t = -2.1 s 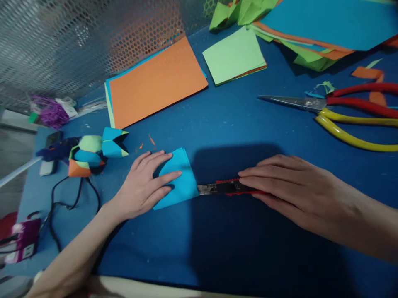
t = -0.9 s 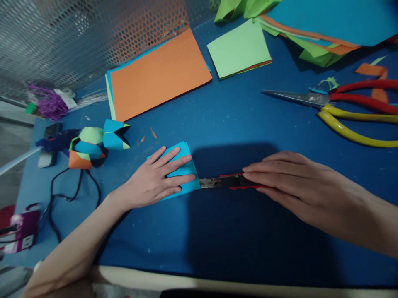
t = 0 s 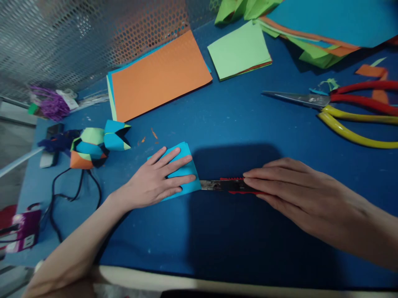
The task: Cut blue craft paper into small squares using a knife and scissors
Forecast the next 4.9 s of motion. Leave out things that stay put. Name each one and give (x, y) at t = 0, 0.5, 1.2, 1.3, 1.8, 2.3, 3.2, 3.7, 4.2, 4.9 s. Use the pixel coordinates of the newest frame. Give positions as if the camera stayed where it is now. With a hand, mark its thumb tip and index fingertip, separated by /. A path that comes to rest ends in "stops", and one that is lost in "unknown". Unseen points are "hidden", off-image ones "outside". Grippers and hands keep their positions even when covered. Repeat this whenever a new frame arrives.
red and black utility knife: (238, 185) (236, 188) (235, 191) (233, 192) (232, 198) (231, 201) (227, 209) (221, 212) (214, 214) (207, 217)
right hand: (260, 188)/(242, 185) (264, 190)/(241, 189) (257, 194)/(237, 193) (256, 196)/(238, 194) (252, 203)/(236, 199) (250, 207)/(235, 201) (245, 221)/(229, 216) (243, 225)/(224, 223) (236, 226)/(216, 225) (224, 224)/(207, 223)

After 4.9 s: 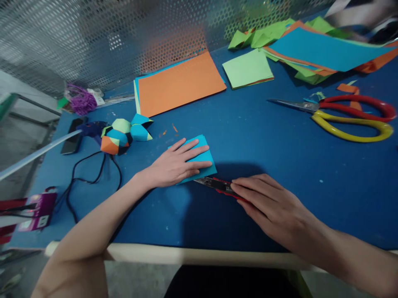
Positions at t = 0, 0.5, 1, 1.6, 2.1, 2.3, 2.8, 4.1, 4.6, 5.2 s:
red and black utility knife: (226, 188) (217, 189) (209, 190) (212, 201) (281, 108) (268, 120) (289, 111) stops
small blue paper square: (194, 160) (195, 161) (194, 160) (193, 161) (193, 158) (192, 159) (191, 160) (190, 154) (207, 203) (166, 136)
right hand: (241, 193)/(227, 192) (231, 195)/(219, 195) (223, 197)/(213, 196) (234, 204)/(218, 201) (290, 118)/(283, 108) (280, 125)/(274, 116) (296, 121)/(293, 111) (203, 145)/(198, 141) (197, 130)/(193, 125) (211, 135)/(201, 132)

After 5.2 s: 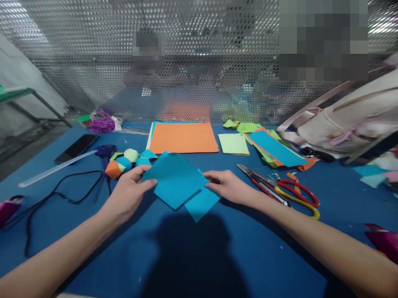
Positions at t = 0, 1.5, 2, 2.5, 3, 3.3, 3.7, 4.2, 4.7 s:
small blue paper square: (175, 179) (234, 139) (234, 139) (234, 140) (233, 143) (235, 141) stops
large blue paper sheet: hidden hidden hidden hidden (203, 142) (203, 142) (203, 142) (192, 139) (189, 139)
large orange paper sheet: (184, 137) (184, 137) (184, 137) (184, 137) (181, 136) (180, 135) (179, 134) stops
left hand: (161, 180)/(158, 172) (186, 175)/(187, 172) (179, 169)/(184, 167) (189, 155)/(194, 154) (188, 151)/(185, 151) (185, 145)/(182, 150) (184, 142)/(182, 146) (182, 139)/(182, 143) (180, 137)/(181, 142)
right hand: (206, 185)/(198, 180) (241, 137)/(244, 133) (241, 135)/(243, 133) (241, 134)/(242, 133) (239, 139)/(241, 134) (220, 148)/(220, 142) (212, 153)/(210, 147) (211, 148)/(210, 141) (209, 140)/(211, 140)

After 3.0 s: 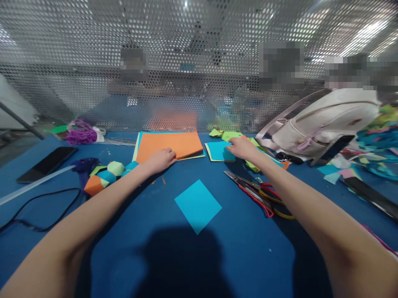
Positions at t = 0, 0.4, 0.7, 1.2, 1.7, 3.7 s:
large blue paper sheet: (197, 155) (197, 155) (197, 155) (181, 151) (178, 151) (309, 252)
left hand: (176, 160)/(174, 161) (174, 155)/(171, 160) (172, 152)/(171, 156) (171, 149)/(170, 153) (168, 147)/(170, 151) (199, 204)/(202, 192)
right hand: (225, 147)/(226, 143) (208, 156)/(207, 150) (201, 162)/(199, 156) (199, 156)/(198, 150) (197, 149)/(199, 149) (339, 210)/(326, 211)

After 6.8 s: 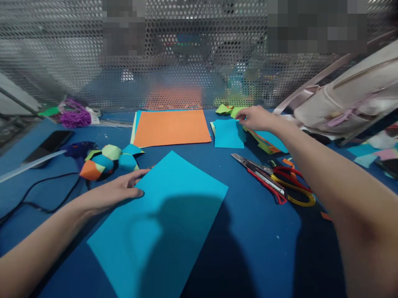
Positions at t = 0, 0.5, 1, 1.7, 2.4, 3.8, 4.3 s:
large blue paper sheet: (162, 219) (168, 217) (181, 199) (191, 184) (210, 197) (200, 225) (195, 230)
left hand: (148, 192)/(155, 170) (146, 195)/(160, 169) (151, 185)/(155, 168) (150, 193)/(153, 174) (178, 236)/(179, 226) (159, 154)/(164, 155) (157, 154)/(164, 155)
right hand: (241, 123)/(234, 121) (194, 156)/(192, 147) (210, 167)/(213, 166) (232, 162)/(235, 149) (226, 168)/(231, 169) (213, 202)/(195, 197) (204, 212)/(189, 207)

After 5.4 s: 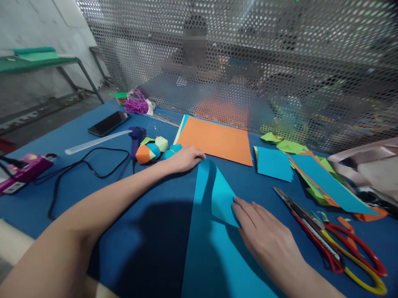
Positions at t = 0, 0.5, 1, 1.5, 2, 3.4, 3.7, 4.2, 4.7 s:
large blue paper sheet: (223, 240) (220, 238) (217, 237) (217, 235) (217, 236) (219, 245) (218, 245) (219, 248) (216, 239)
left hand: (200, 159)/(205, 163) (197, 157)/(203, 160) (196, 156)/(202, 159) (193, 155)/(201, 158) (196, 157)/(201, 159) (198, 159)/(201, 163) (198, 159)/(201, 163) (196, 155)/(198, 161) (197, 184)/(199, 177)
right hand: (242, 219)/(226, 203) (240, 227)/(218, 206) (224, 231)/(209, 215) (223, 230)/(208, 215) (224, 230)/(207, 216) (222, 235)/(205, 220) (222, 235)/(204, 220) (223, 236)/(204, 220) (216, 235)/(202, 219)

